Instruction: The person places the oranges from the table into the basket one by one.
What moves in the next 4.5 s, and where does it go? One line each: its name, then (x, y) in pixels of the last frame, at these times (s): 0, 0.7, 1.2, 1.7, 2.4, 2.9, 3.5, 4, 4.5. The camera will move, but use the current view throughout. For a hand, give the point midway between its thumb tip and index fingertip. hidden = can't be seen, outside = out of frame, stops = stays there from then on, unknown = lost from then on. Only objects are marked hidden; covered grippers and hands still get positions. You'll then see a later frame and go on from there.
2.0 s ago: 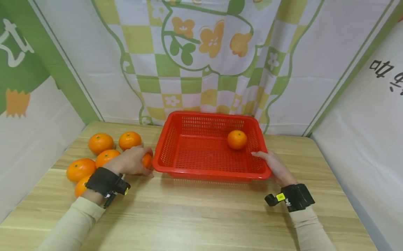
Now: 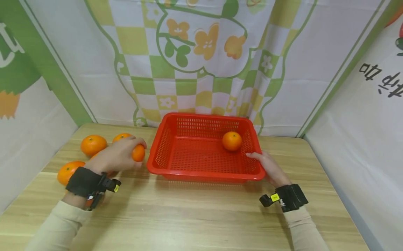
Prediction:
orange: (135, 152) (137, 147) (144, 145) (152, 144) (166, 142) (177, 142) (183, 141) (192, 139) (199, 139)
left hand: (141, 156) (143, 151) (152, 149) (157, 147) (172, 147) (180, 148) (187, 147) (195, 145) (201, 145)

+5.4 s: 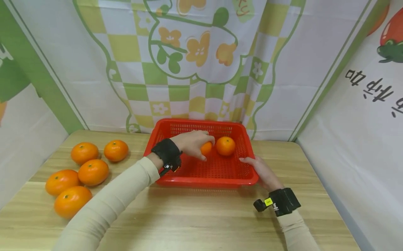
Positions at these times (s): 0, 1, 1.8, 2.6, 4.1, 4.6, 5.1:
orange: (203, 146) (218, 157) (226, 162) (228, 165) stops
left hand: (204, 153) (218, 163) (226, 169) (227, 171) (225, 172) (226, 171) (226, 168)

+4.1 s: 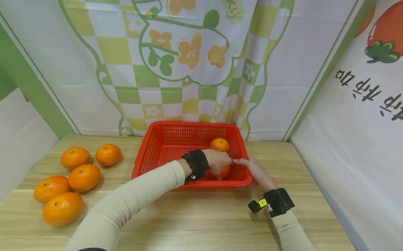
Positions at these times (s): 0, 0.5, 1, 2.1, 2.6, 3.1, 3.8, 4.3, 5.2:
left hand: (219, 173) (220, 173) (220, 170) (208, 159) (204, 159) (199, 161) (181, 159) (168, 158) (147, 162)

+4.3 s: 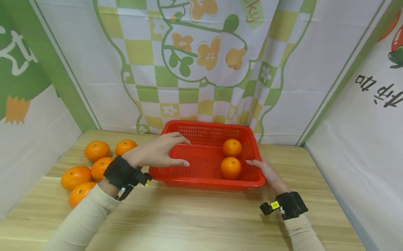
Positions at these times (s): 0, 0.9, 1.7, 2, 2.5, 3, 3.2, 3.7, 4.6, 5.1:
left hand: (184, 155) (164, 158) (149, 163) (145, 166) (135, 168) (118, 174) (113, 176) (103, 183) (104, 193) (107, 195)

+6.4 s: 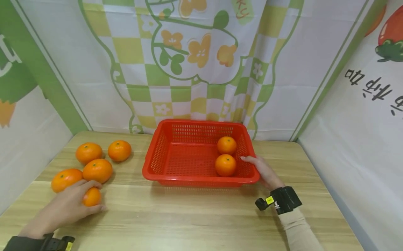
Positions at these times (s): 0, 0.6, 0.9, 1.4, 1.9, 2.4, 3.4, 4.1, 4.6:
orange: (85, 199) (96, 196) (99, 193) (106, 188) (109, 179) (114, 173) (130, 162) (141, 158) (148, 155)
left hand: (103, 195) (112, 192) (114, 190) (119, 185) (124, 177) (128, 172) (141, 162) (152, 159) (157, 157)

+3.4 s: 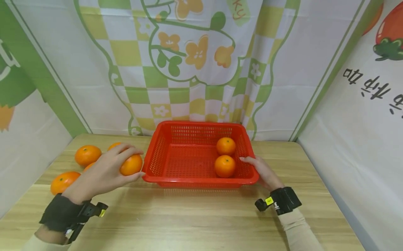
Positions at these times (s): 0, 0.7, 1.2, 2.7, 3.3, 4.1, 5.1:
orange: (128, 165) (139, 160) (146, 157) (168, 146) (171, 143) (182, 137) (196, 141)
left hand: (140, 164) (150, 161) (156, 158) (176, 150) (178, 147) (187, 141) (200, 146)

